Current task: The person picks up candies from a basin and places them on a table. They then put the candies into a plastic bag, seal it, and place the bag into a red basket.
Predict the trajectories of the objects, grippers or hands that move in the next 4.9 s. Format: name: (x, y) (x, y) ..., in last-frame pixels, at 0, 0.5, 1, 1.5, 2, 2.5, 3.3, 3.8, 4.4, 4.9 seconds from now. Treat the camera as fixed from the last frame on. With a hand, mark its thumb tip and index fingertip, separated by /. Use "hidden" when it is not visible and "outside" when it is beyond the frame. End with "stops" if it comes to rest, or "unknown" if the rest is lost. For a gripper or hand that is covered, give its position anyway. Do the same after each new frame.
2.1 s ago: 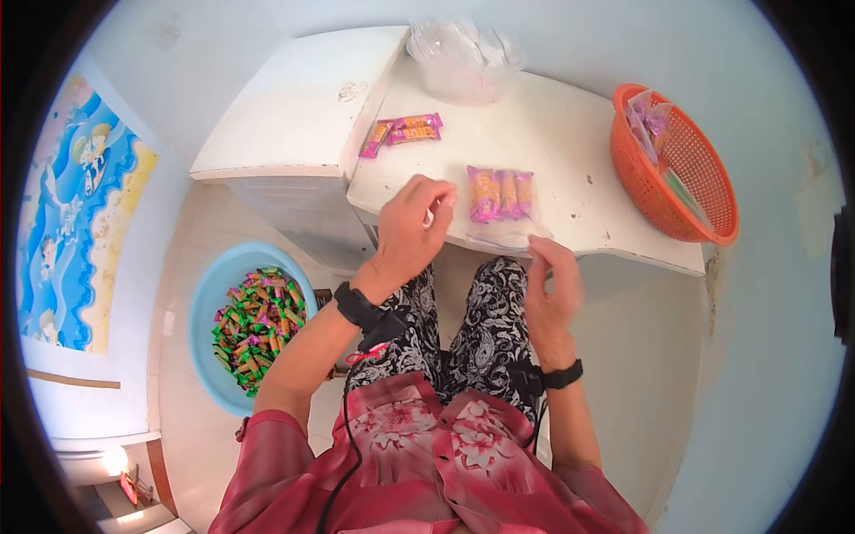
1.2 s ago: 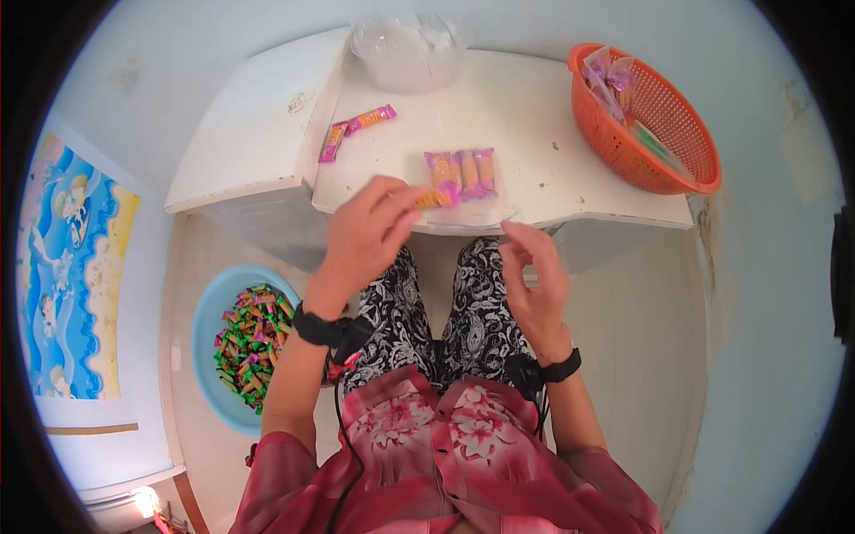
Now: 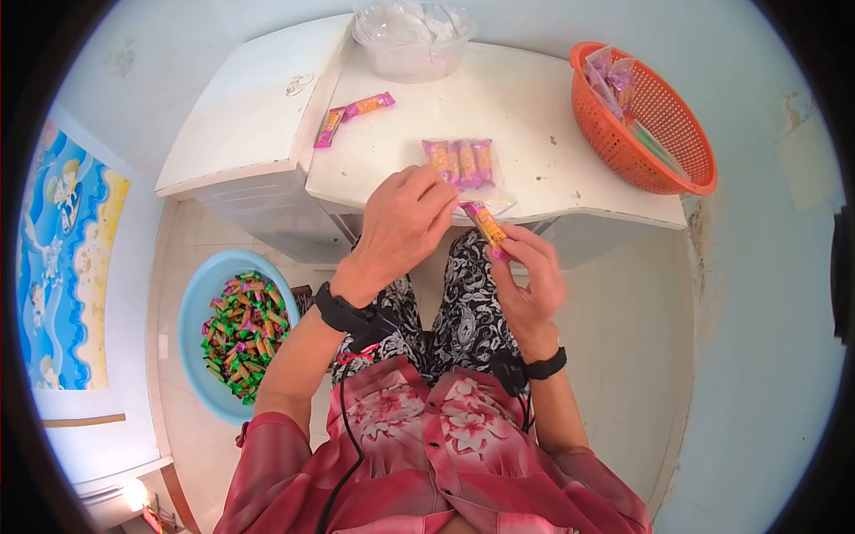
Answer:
purple and orange wrapped candy: (489, 227) (467, 178) hidden hidden hidden hidden hidden hidden hidden hidden
purple and orange wrapped candy: (369, 105) (369, 105) (369, 105) (369, 105) (369, 105) (369, 105) (369, 105) (374, 102) (488, 235) (522, 224)
left hand: (450, 204)/(451, 192) (449, 197)/(453, 191) (443, 195)/(440, 178) (424, 180)/(417, 145) (422, 180)/(422, 145) (423, 163)/(427, 125) (386, 127)/(389, 100) (364, 117)/(365, 100) (456, 236)/(507, 185) (477, 205)/(487, 149)
right hand: (492, 252)/(506, 238) (475, 211)/(477, 194) (477, 207)/(474, 187) (475, 200)/(480, 195) (481, 201)/(484, 186) (479, 200)/(480, 174) (492, 209)/(482, 179) (518, 233)/(510, 210) (493, 258)/(505, 227) (529, 256)/(542, 243)

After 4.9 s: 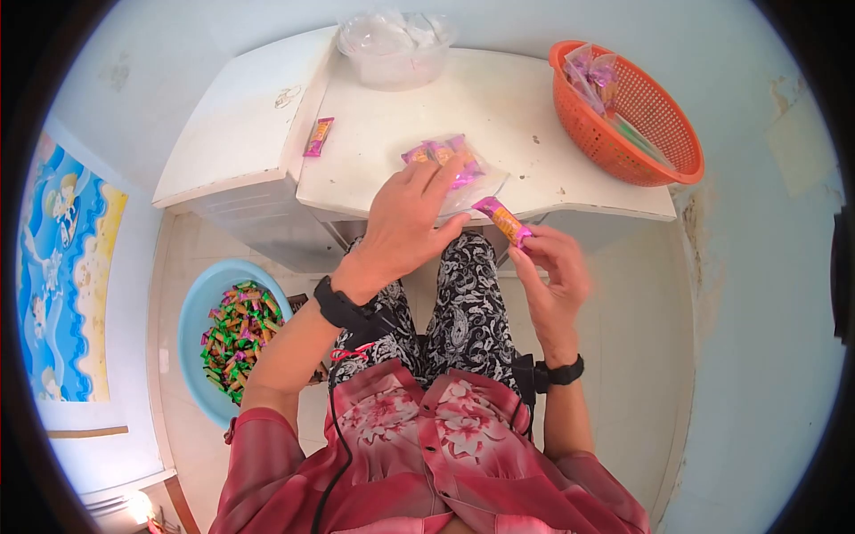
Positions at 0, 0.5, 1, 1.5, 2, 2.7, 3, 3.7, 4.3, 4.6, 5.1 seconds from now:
purple and orange wrapped candy: (505, 222) (477, 176) hidden hidden hidden hidden hidden hidden hidden hidden hidden
purple and orange wrapped candy: (318, 136) (318, 136) (318, 136) (318, 136) (318, 136) (362, 135) (386, 136) (527, 201) (492, 187) (485, 176) hidden
left hand: (460, 206)/(465, 149) (457, 190)/(468, 152) (428, 187)/(420, 141) (409, 179)/(406, 138) (409, 181)/(413, 144) (326, 150)/(325, 125) (371, 159)/(377, 120) (483, 194)/(481, 137) (464, 171)/(458, 169) (474, 173)/(466, 173) (474, 180)/(473, 177)
right hand: (514, 254)/(526, 240) (481, 202)/(490, 187) (478, 190)/(485, 167) (479, 183)/(478, 164) (473, 180)/(475, 171) (506, 200)/(500, 183) (500, 205)/(500, 183) (536, 221)/(545, 206) (489, 208)/(503, 200) (481, 193)/(488, 188) (494, 172)/(502, 168)

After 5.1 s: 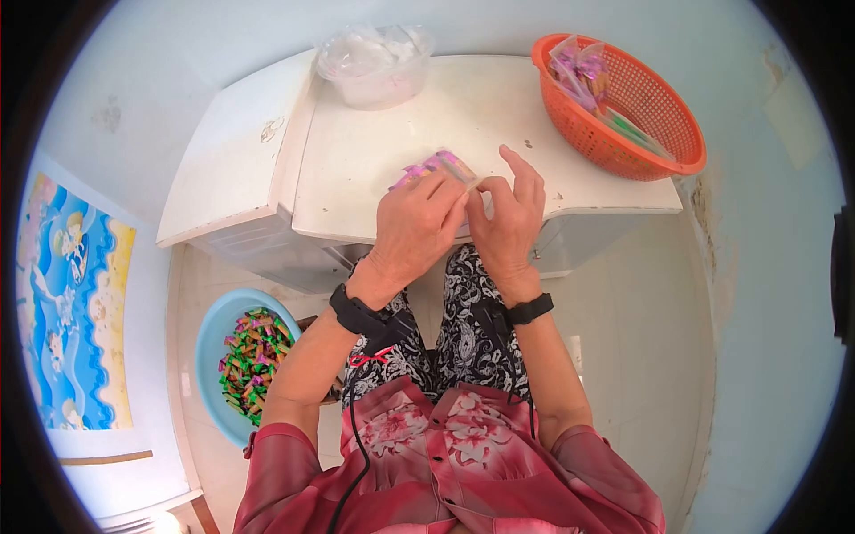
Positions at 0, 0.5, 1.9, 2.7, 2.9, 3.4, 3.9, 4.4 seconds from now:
clear plastic zip bag of candies: (438, 178) (445, 188) (444, 188) (448, 199) (446, 200) (441, 190) (443, 189) (429, 194)
left hand: (460, 196)/(458, 193) (423, 197)/(421, 158) (421, 180)/(440, 140) (439, 181)/(460, 156) (431, 186)/(460, 163) (448, 190)/(438, 135) (461, 204)/(451, 145) (421, 212)/(392, 140)
right hand: (481, 185)/(487, 181) (474, 190)/(484, 173) (481, 195)/(480, 174) (479, 187)/(468, 168) (479, 187)/(471, 174) (481, 218)/(475, 200) (484, 217)/(477, 206) (466, 210)/(481, 156)

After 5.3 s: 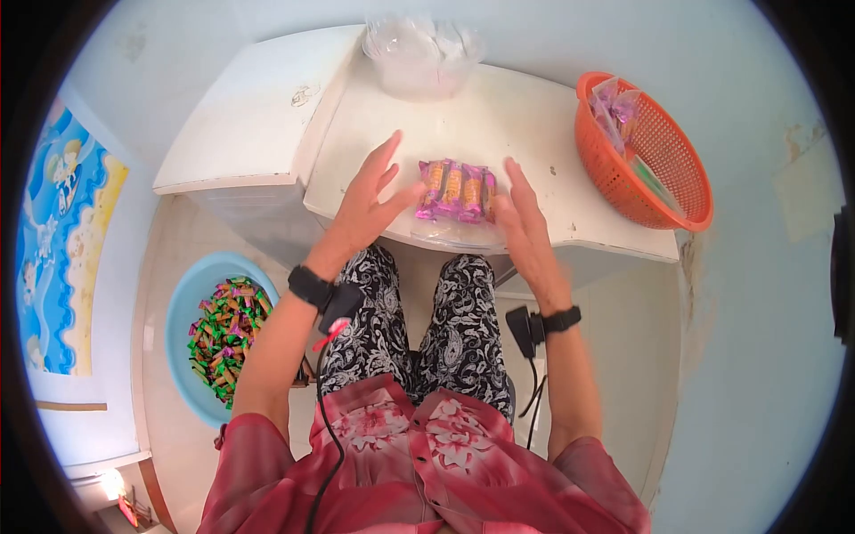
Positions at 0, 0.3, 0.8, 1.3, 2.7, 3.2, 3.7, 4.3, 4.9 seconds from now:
left hand: (420, 187)/(401, 135) (420, 197)/(408, 156) (418, 201)/(408, 151) (424, 201)/(410, 157) (414, 198)/(416, 189) (415, 153)/(416, 150) (438, 202)/(441, 133) (445, 197)/(453, 136) (427, 234)/(445, 229)
right hand: (484, 207)/(497, 164) (454, 215)/(471, 178) (438, 217)/(449, 178) (476, 208)/(493, 168) (515, 211)/(515, 201) (512, 168)/(508, 160) (477, 214)/(490, 157) (476, 199)/(479, 158) (485, 238)/(472, 228)

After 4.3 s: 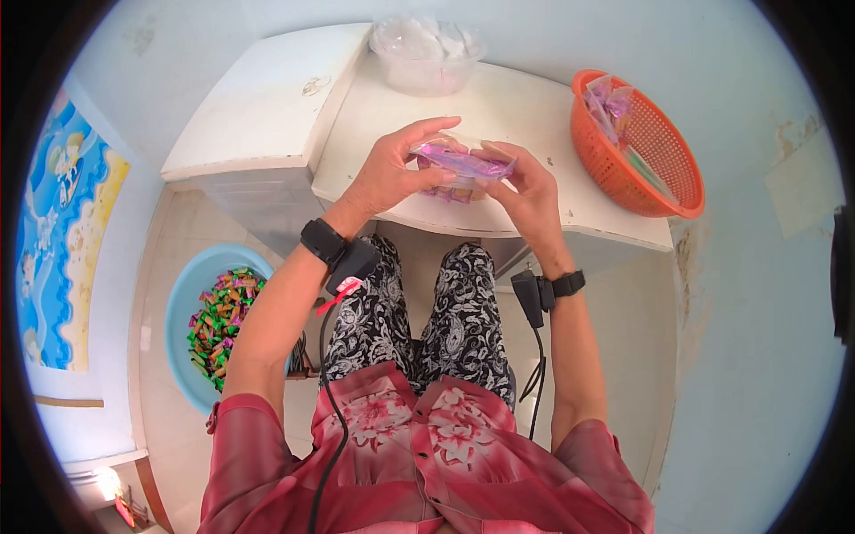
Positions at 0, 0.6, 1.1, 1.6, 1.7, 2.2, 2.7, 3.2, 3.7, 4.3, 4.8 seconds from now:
clear plastic zip bag of candies: (460, 170) (460, 189) (460, 194) (460, 193) (460, 193) (454, 190) (457, 194) stops
left hand: (450, 180)/(457, 124) (431, 218)/(449, 212) (411, 212)/(421, 175) (443, 207)/(424, 181) (446, 205)/(426, 181) (445, 205)/(424, 178) (415, 231)/(407, 202) (443, 237)/(452, 220) (466, 242)/(474, 229) (451, 234)/(461, 224) (418, 230)/(420, 221)
right hand: (479, 183)/(482, 145) (488, 223)/(475, 212) (503, 221)/(501, 191) (473, 206)/(487, 162) (471, 207)/(487, 162) (459, 202)/(463, 153) (527, 237)/(530, 218) (501, 240)/(500, 228) (499, 239)/(497, 230) (503, 238)/(502, 229) (506, 236)/(504, 228)

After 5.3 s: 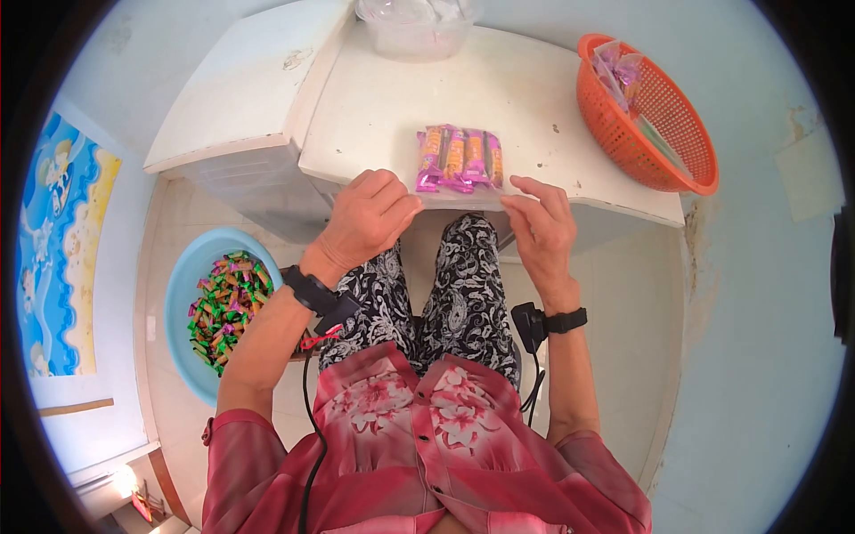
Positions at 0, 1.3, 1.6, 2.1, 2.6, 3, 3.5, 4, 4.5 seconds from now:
clear plastic zip bag of candies: (458, 166) (466, 127) (458, 146) (462, 133) (468, 156) stops
left hand: (411, 210)/(411, 206) (414, 93)/(411, 89) (407, 107)/(406, 103) (414, 86)/(415, 87) (411, 195)/(415, 186) (400, 176)/(402, 139) (456, 177)/(442, 110) (448, 170)/(440, 123) (447, 170)/(444, 121)
right hand: (510, 209)/(508, 199) (527, 100)/(525, 91) (512, 115)/(510, 110) (517, 98)/(515, 96) (512, 203)/(504, 193) (527, 198)/(532, 178) (512, 173)/(514, 152) (505, 167)/(508, 148) (496, 162)/(497, 142)

